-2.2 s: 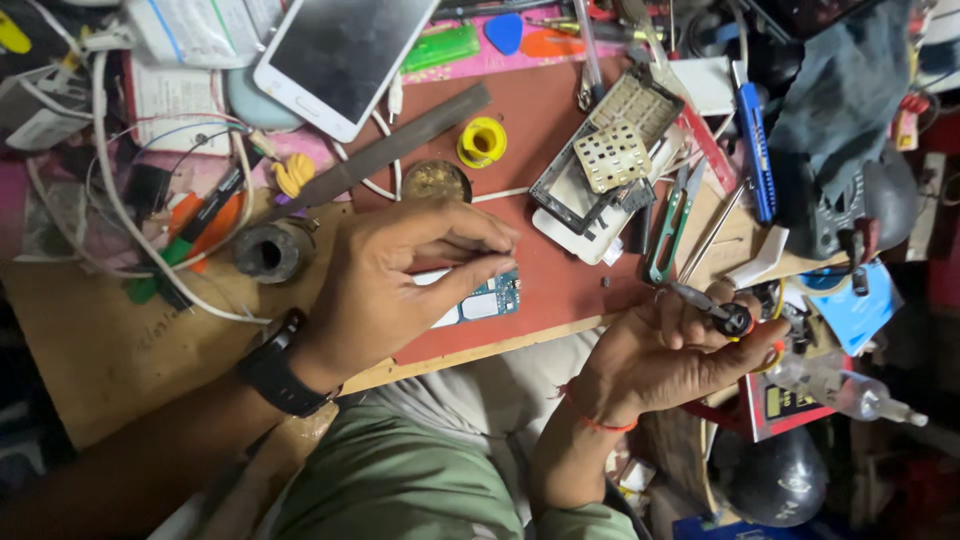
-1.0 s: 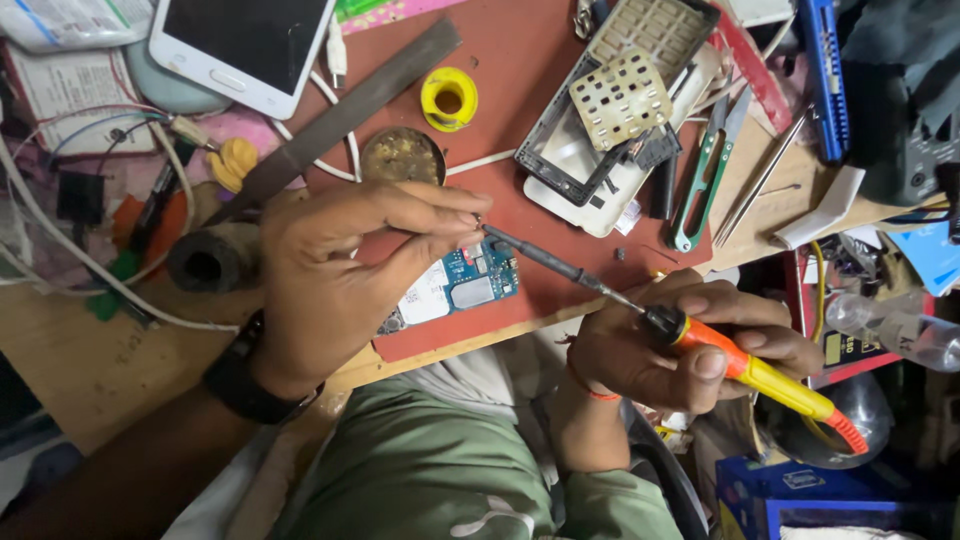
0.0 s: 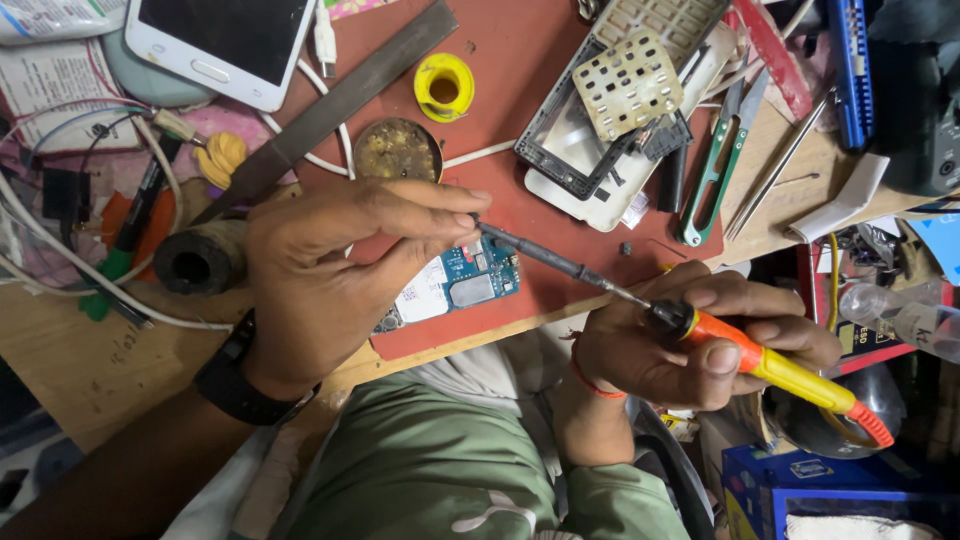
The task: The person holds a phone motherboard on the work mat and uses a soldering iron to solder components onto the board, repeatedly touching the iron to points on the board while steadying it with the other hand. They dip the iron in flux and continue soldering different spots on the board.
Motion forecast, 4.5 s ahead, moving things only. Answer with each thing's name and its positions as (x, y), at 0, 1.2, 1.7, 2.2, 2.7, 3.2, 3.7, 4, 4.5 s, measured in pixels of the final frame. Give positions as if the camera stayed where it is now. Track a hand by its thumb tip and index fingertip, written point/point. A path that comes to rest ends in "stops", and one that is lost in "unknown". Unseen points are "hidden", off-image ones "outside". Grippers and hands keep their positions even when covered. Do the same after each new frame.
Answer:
orange and yellow soldering iron: (674, 318) (676, 315) (675, 314) (710, 325) (757, 317) (796, 303) (703, 332) (664, 346) (640, 348)
tiny dark electronic component: (475, 219) (477, 223) (476, 224) (474, 227) hidden hidden hidden (452, 244) (444, 245)
left hand: (452, 226)/(454, 222) (449, 228)/(455, 226) (451, 227)/(456, 224) (454, 241)/(449, 229) (455, 288)/(459, 267) (423, 296)/(445, 276) (427, 272)/(433, 248) (423, 256)/(430, 234) (410, 260)/(417, 238)
right hand: (738, 341)/(785, 311) (749, 340)/(793, 302) (752, 342)/(812, 292) (793, 351)/(780, 301) (817, 333)/(780, 303) (858, 301)/(798, 280) (784, 350)/(742, 324) (740, 362)/(718, 332) (720, 366)/(701, 345)

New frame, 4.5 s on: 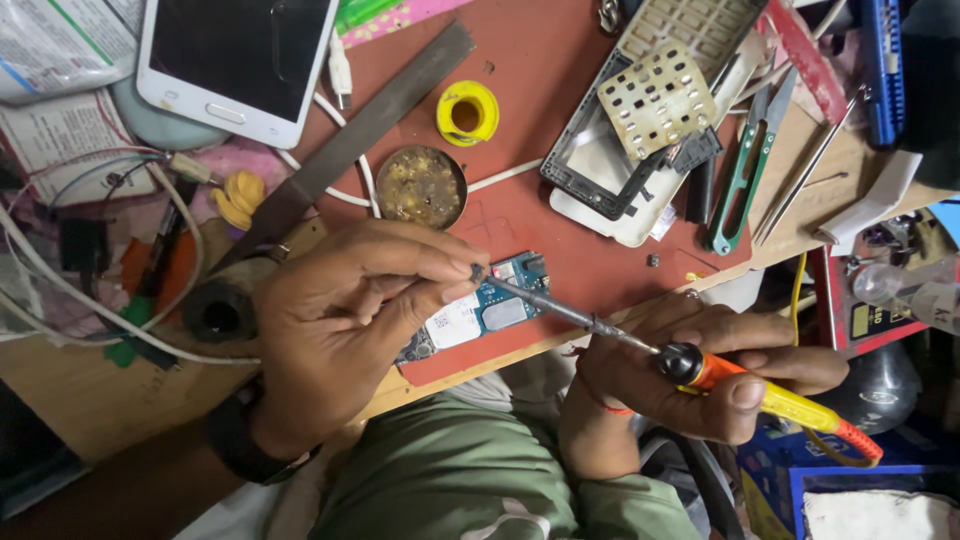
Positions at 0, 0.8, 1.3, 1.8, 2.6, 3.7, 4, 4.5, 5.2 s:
right hand: (771, 384)/(743, 357) (764, 367)/(750, 346) (769, 371)/(759, 348) (765, 373)/(761, 352) (768, 368)/(753, 347) (771, 376)/(744, 351) (769, 379)/(744, 355) (763, 377)/(755, 356) (762, 379)/(727, 368)

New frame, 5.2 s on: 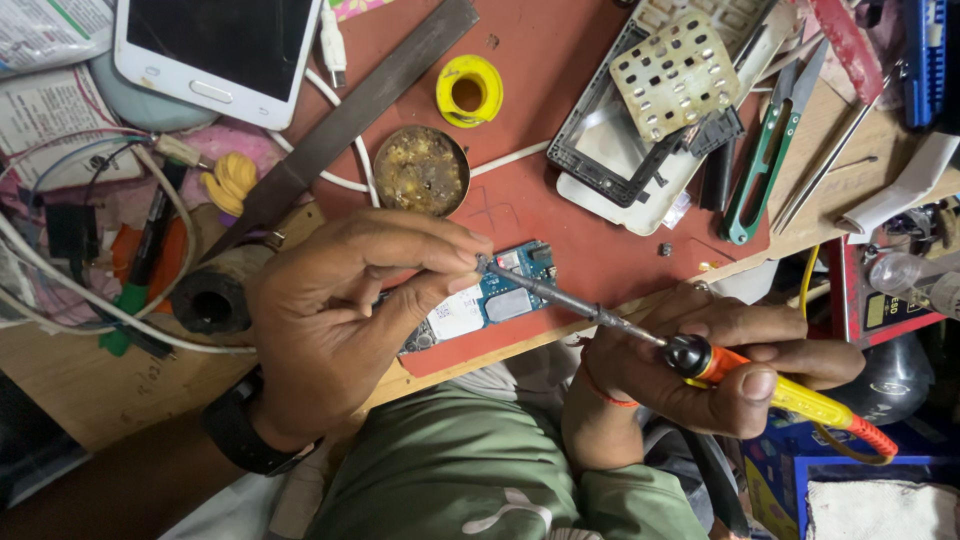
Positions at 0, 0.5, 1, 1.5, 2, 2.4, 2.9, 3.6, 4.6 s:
left hand: (452, 281)/(452, 258) (453, 282)/(451, 258) (447, 270)/(448, 243) (448, 268)/(448, 237) (456, 274)/(451, 239) (457, 279)/(449, 242) (457, 279)/(460, 243) stops
right hand: (780, 372)/(740, 360) (772, 369)/(755, 350) (772, 368)/(741, 349) (784, 375)/(739, 354) (785, 369)/(747, 346) (776, 367)/(740, 347) (784, 368)/(760, 340) (795, 366)/(752, 336) (791, 359)/(773, 334)

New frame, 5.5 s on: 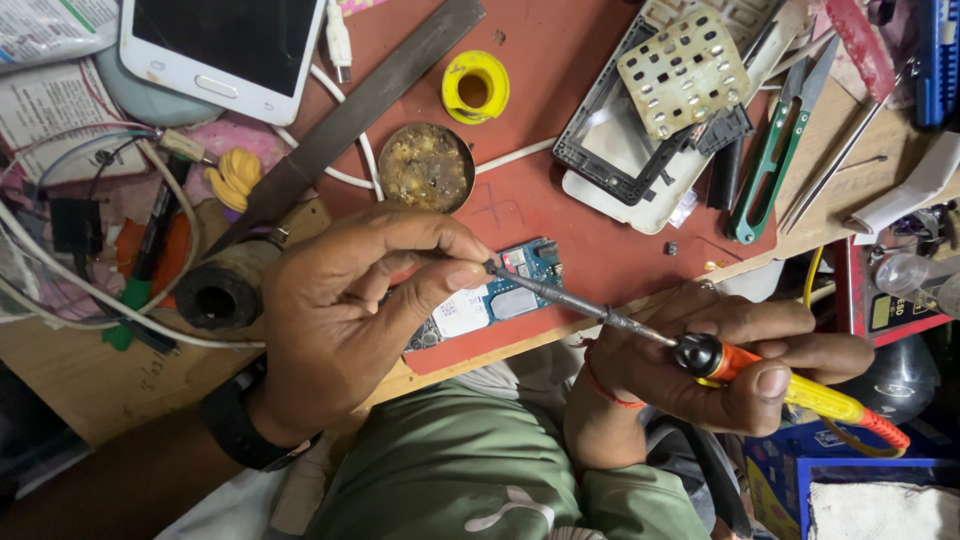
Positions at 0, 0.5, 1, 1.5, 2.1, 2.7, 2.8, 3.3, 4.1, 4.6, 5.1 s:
orange and yellow soldering iron: (698, 354) (703, 357) (704, 357) (706, 357) (699, 354) (698, 353) (696, 352) (737, 357) (602, 299) (707, 338) (707, 366)
tiny dark electronic component: (490, 266) (487, 264) (487, 261) (487, 260) (486, 260) (490, 263) (490, 262) (474, 255) (362, 287) (415, 277) (480, 260)
left hand: (457, 275)/(467, 243) (455, 272)/(466, 244) (458, 275)/(465, 242) (459, 271)/(469, 242) (456, 272)/(463, 237) (461, 276)/(468, 239) (462, 276)/(469, 238) (451, 268)/(456, 231) (342, 299)/(323, 265) (398, 294)/(381, 261) (449, 267)/(465, 241)
right hand: (798, 373)/(765, 343) (808, 372)/(754, 346) (800, 375)/(780, 343) (801, 377)/(781, 342) (802, 372)/(751, 350) (799, 370)/(761, 346) (794, 371)/(757, 348) (809, 359)/(833, 369) (670, 302)/(762, 310) (797, 323)/(858, 353) (783, 367)/(798, 370)

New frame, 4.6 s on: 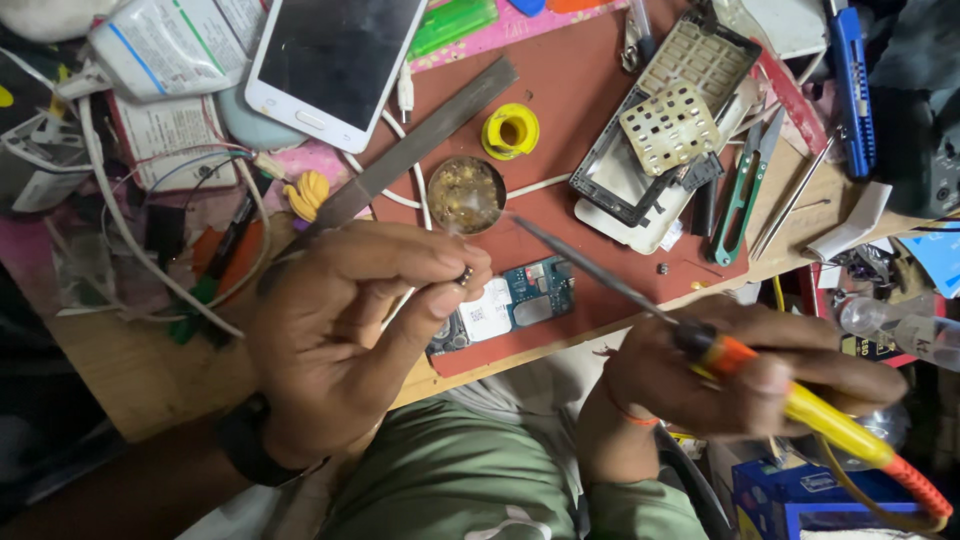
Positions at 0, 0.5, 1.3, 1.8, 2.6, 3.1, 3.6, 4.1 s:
orange and yellow soldering iron: (696, 339) (696, 365) (682, 371) stops
tiny dark electronic component: (465, 276) (508, 272) stops
left hand: (448, 291)/(441, 261) (480, 278)/(498, 254) (477, 279)/(495, 258) (479, 281)/(496, 259) (479, 283)/(494, 258) (483, 281)/(495, 259) (480, 284)/(489, 262) (473, 287)/(480, 272)
right hand: (766, 321)/(815, 348) (758, 363)/(770, 367) (729, 361)/(754, 370) (747, 381)/(761, 377) (749, 380)/(757, 376) (759, 383)/(762, 374) (755, 383)/(756, 375) (757, 395)/(756, 376)

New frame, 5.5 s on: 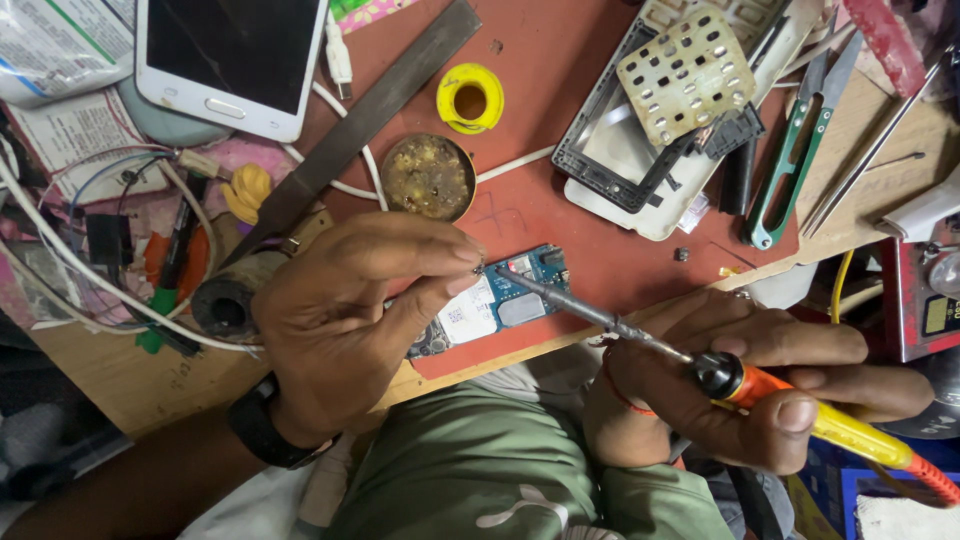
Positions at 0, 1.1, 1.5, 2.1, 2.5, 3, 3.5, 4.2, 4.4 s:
orange and yellow soldering iron: (718, 374) (700, 373) (700, 372) (702, 369) (698, 369) (705, 365) (712, 368) (722, 369) (754, 359)
left hand: (453, 285)/(449, 264) (462, 282)/(451, 264) (458, 283)/(450, 268) (455, 285)/(447, 274) (455, 284)/(447, 274) (454, 286)/(446, 268) (454, 285)/(445, 276) (458, 281)/(448, 256) (462, 276)/(463, 250)
right hand: (815, 387)/(787, 371) (748, 382)/(756, 359) (775, 385)/(787, 383) (794, 373)/(784, 369) (801, 380)/(795, 367) (805, 378)/(792, 361) (794, 372)/(793, 362) (837, 395)/(785, 365) (854, 387)/(826, 354)

